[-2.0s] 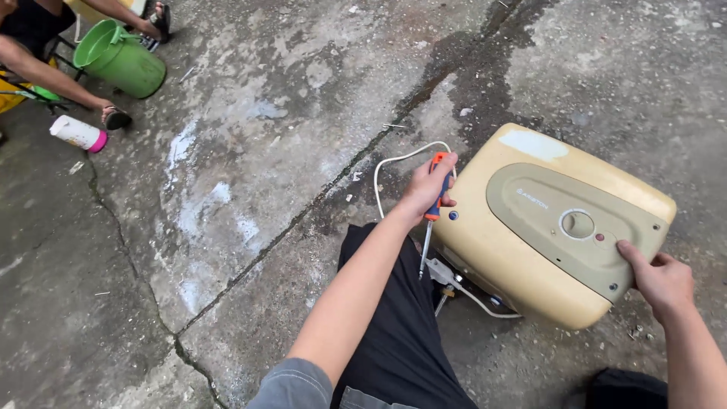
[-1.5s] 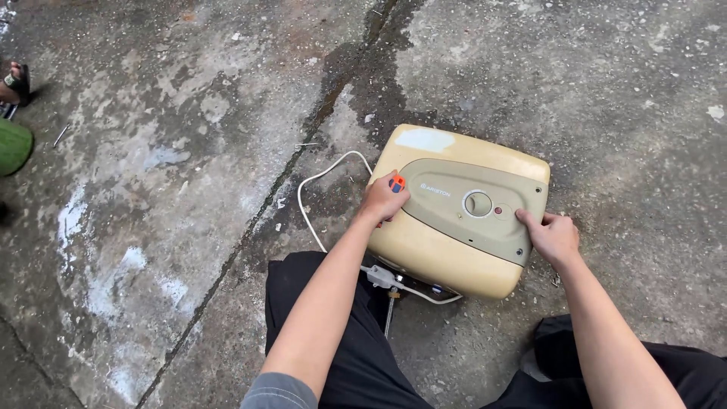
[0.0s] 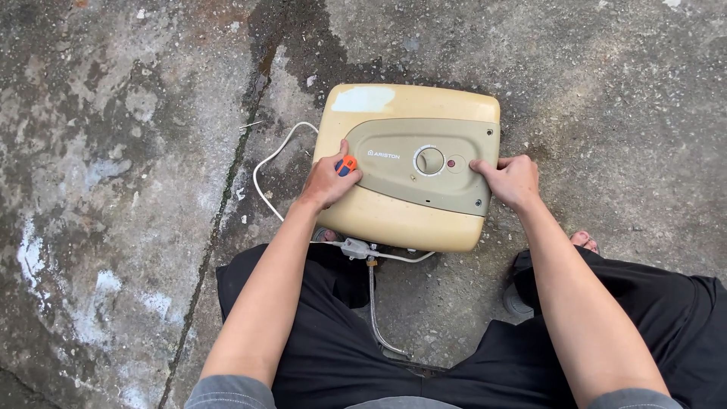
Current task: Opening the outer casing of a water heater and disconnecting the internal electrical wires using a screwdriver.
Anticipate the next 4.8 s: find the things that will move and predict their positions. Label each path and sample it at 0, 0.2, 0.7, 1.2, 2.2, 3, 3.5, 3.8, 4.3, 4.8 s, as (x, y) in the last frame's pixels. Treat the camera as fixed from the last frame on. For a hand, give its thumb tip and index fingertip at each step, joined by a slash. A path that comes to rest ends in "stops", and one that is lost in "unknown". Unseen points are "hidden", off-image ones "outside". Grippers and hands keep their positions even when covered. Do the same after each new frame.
orange and blue screwdriver: (345, 167) (346, 167) (351, 165) (339, 158) (327, 181) (317, 184) stops
water heater cover panel: (423, 162) (425, 160) (416, 159) (421, 155) (489, 107) (561, 119) (508, 147) (514, 159) stops
small metal screws: (534, 203) (534, 203) (534, 203) (534, 203) (534, 203) (534, 203) (534, 203) (531, 206) (526, 212) (521, 217)
left hand: (360, 175)/(353, 146) (360, 175)/(355, 145) (367, 174)/(359, 148) (359, 168)/(346, 136) (347, 157)/(336, 134) (335, 160)/(324, 138) (335, 159)/(325, 137) (333, 161)/(323, 138) stops
right hand: (476, 167)/(482, 175) (478, 166)/(484, 173) (451, 162)/(464, 142) (477, 159)/(489, 161) (545, 118)/(551, 138) (505, 173)/(523, 171) (473, 209)/(473, 210) (503, 224)/(509, 205) (506, 231)/(511, 214) (513, 232)/(512, 227)

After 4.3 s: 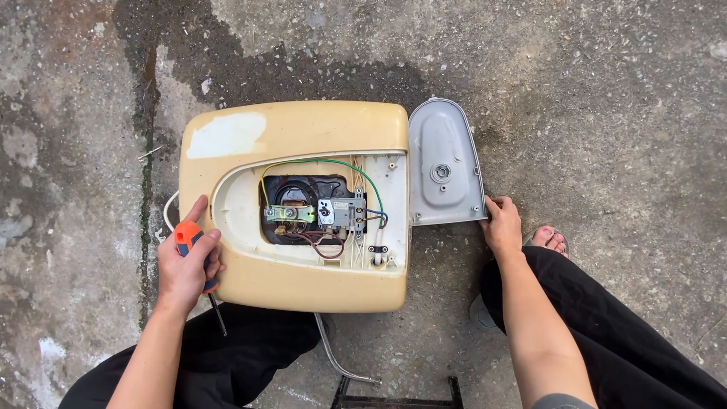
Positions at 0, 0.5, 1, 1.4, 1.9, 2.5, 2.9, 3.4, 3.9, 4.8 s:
orange and blue screwdriver: (201, 264) (200, 262) (204, 263) (205, 264) (208, 262) (207, 256) (247, 220) (217, 278) (261, 309) (183, 257)
small metal screws: (493, 211) (490, 216) (518, 185) (466, 197) (469, 219) (475, 258) stops
left hand: (214, 234)/(203, 201) (212, 233)/(201, 199) (219, 234)/(208, 201) (221, 237)/(212, 203) (223, 235)/(215, 202) (226, 228)/(227, 205) (260, 203)/(259, 182) (229, 252)/(231, 226) (208, 287)/(258, 267) (134, 232)/(171, 241)
right hand: (481, 220)/(484, 199) (490, 219)/(488, 213) (516, 187)/(517, 180) (470, 201)/(469, 197) (482, 216)/(483, 214) (507, 219)/(505, 200) (490, 336)/(489, 317) (403, 348)/(406, 325) (352, 382)/(351, 362) (379, 302)/(389, 260)

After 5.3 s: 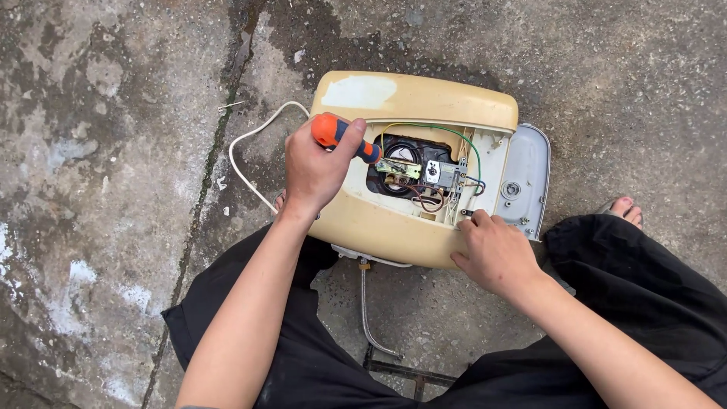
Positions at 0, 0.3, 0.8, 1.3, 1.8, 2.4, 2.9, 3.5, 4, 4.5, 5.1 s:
orange and blue screwdriver: (356, 147) (356, 145) (381, 139) (389, 137) (385, 139) (380, 135) (426, 205) (435, 225) (421, 213) (422, 203) (408, 209)
left hand: (360, 125)/(352, 144) (335, 110)/(343, 129) (333, 103)/(361, 120) (369, 115)/(378, 122) (379, 127)/(383, 125) (369, 120)/(369, 135) (441, 192)/(442, 203) (444, 219)/(454, 226) (428, 205)/(440, 207) (423, 186)/(430, 201) (412, 190)/(421, 204)
right hand: (460, 256)/(467, 228) (465, 230)/(473, 209) (477, 181)/(486, 187) (484, 183)/(486, 185) (474, 190)/(480, 193) (481, 182)/(479, 172) (444, 228)/(452, 243) (458, 243)/(469, 264) (464, 234)/(474, 256) (472, 226)/(486, 252) (452, 225)/(458, 258)

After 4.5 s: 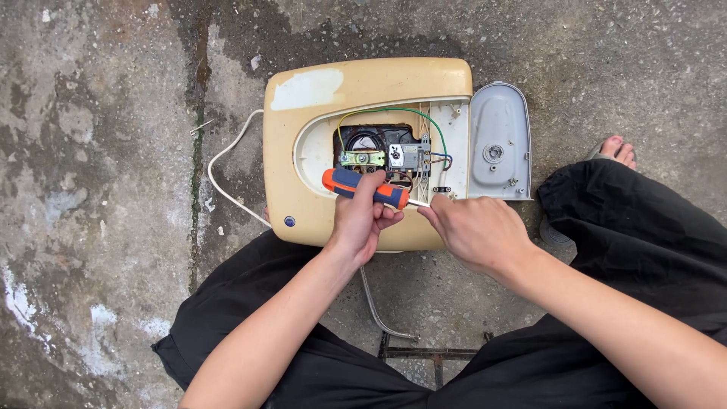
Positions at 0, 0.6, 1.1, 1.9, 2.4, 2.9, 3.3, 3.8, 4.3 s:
orange and blue screwdriver: (381, 192) (367, 200) (355, 218) (348, 196) (286, 164) (293, 145) (290, 142) (300, 133) (312, 119)
left hand: (379, 175)/(391, 188) (368, 181)/(383, 193) (353, 203)/(372, 208) (353, 184)/(373, 188) (294, 153)/(307, 154) (305, 137)/(302, 160) (304, 136)/(300, 163) (315, 126)/(311, 158) (328, 141)/(335, 131)
right hand: (430, 206)/(452, 228) (411, 208)/(426, 240) (422, 230)/(436, 244) (406, 221)/(420, 245) (433, 219)/(437, 213) (452, 229)/(450, 211) (452, 227)/(449, 209) (405, 199)/(410, 170) (298, 144)/(285, 108)

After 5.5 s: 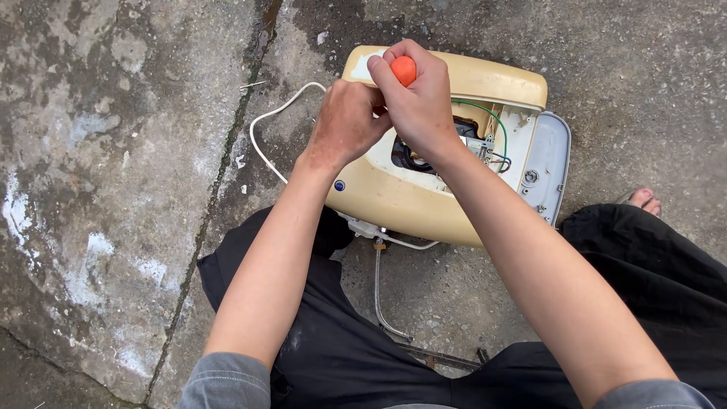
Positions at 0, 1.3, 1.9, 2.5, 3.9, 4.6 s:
orange and blue screwdriver: (402, 80) (390, 102) (396, 99) (404, 108) (411, 79) (396, 89)
left hand: (388, 115)/(388, 113) (395, 141)/(387, 142) (400, 136)/(392, 135) (403, 136)/(403, 127) (395, 125)/(401, 104) (396, 124)/(397, 128)
right hand: (375, 64)/(382, 77) (371, 112)/(369, 125) (371, 106)/(376, 120) (395, 91)/(419, 95) (390, 33)/(400, 78) (373, 94)/(420, 100)

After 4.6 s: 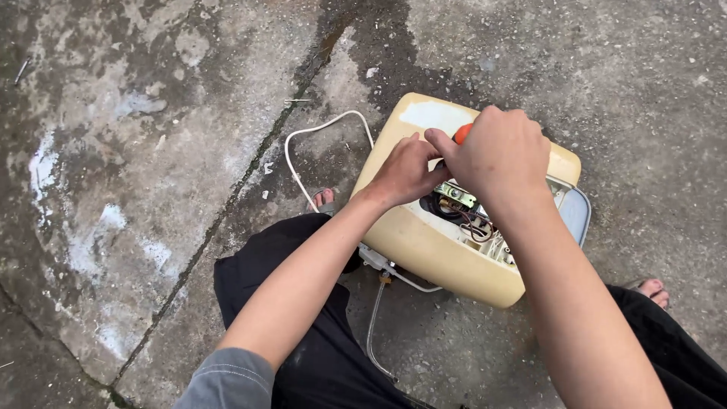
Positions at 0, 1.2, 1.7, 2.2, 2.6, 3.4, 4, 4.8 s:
orange and blue screwdriver: (460, 139) (452, 158) hidden hidden hidden hidden (452, 159) (454, 165)
left hand: (449, 170)/(448, 172) (454, 173)/(460, 158) (445, 174)/(452, 158) (455, 165)/(443, 167) (458, 175)/(462, 171) stops
right hand: (442, 139)/(482, 155) (472, 160)/(483, 150) (466, 162)/(465, 156) (465, 143)/(472, 155) (479, 167)/(488, 166) (483, 159)/(489, 161) (470, 131)/(498, 143) (485, 174)/(491, 163)

